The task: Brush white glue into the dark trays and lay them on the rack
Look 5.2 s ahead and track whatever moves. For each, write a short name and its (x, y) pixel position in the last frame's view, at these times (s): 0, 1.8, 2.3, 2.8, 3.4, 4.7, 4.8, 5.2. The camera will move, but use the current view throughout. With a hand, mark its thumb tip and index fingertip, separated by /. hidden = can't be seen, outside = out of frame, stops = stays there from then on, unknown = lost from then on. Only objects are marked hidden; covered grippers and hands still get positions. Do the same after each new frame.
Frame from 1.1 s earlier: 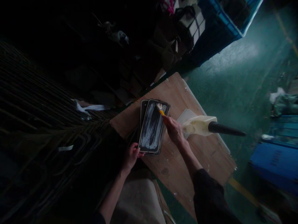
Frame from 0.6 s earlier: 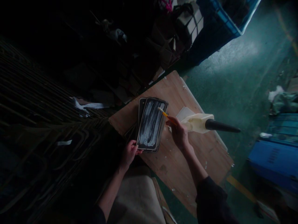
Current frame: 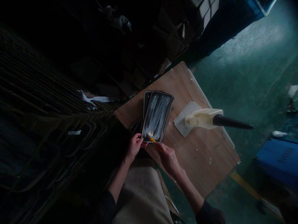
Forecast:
yellow-handled glue brush: (153, 139) hidden hidden (180, 161) (169, 110) (153, 132) (155, 119) (154, 101)
dark rectangular tray: hidden (141, 132) (141, 132) (141, 132) (154, 119) stops

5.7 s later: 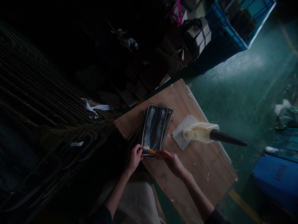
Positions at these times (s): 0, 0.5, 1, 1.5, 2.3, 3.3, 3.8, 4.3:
yellow-handled glue brush: (152, 152) (162, 115) (163, 135) (160, 156) (171, 137) hidden hidden (198, 184)
dark rectangular tray: (155, 130) (154, 130) (154, 130) (157, 131) (156, 133) (193, 206) hidden hidden
left hand: (143, 149)/(143, 150) (143, 149)/(143, 148) (144, 150)/(142, 149) (145, 150)/(143, 150) (146, 152)/(144, 150) outside/(156, 184) unknown
right hand: (162, 154)/(157, 152) (166, 126)/(162, 121) (170, 144)/(166, 140) (162, 168)/(159, 163) (175, 148)/(173, 142) unknown

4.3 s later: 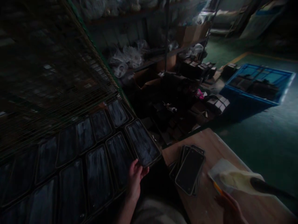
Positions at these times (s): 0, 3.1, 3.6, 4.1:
yellow-handled glue brush: (217, 188) (135, 133) (80, 223) outside
dark rectangular tray: (142, 143) (141, 136) stops
left hand: (143, 164)/(138, 159) outside/(72, 221) outside outside
right hand: (223, 199)/(221, 191) (131, 155)/(130, 147) unknown

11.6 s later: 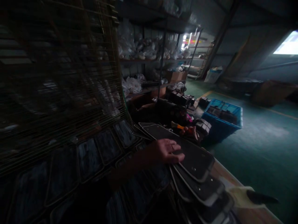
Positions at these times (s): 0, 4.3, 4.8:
yellow-handled glue brush: (180, 128) (248, 213) (246, 214)
stack of dark trays: (186, 165) (158, 164) (158, 164)
right hand: (195, 125)/(186, 128) (259, 217)/(253, 217) (254, 214)/(249, 213)

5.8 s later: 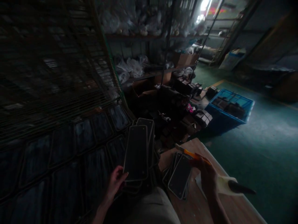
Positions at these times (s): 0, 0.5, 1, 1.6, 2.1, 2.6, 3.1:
yellow-handled glue brush: (187, 152) (138, 131) (134, 161) (132, 132) (123, 154) (136, 133) (134, 154)
left hand: (128, 171)/(125, 171) (124, 174)/(123, 172) stops
right hand: (199, 159)/(195, 154) (138, 134)/(137, 132) (140, 166)/(138, 163) (135, 133)/(134, 131) (129, 155)/(126, 152) (141, 134)/(140, 132) (141, 155)/(137, 153)

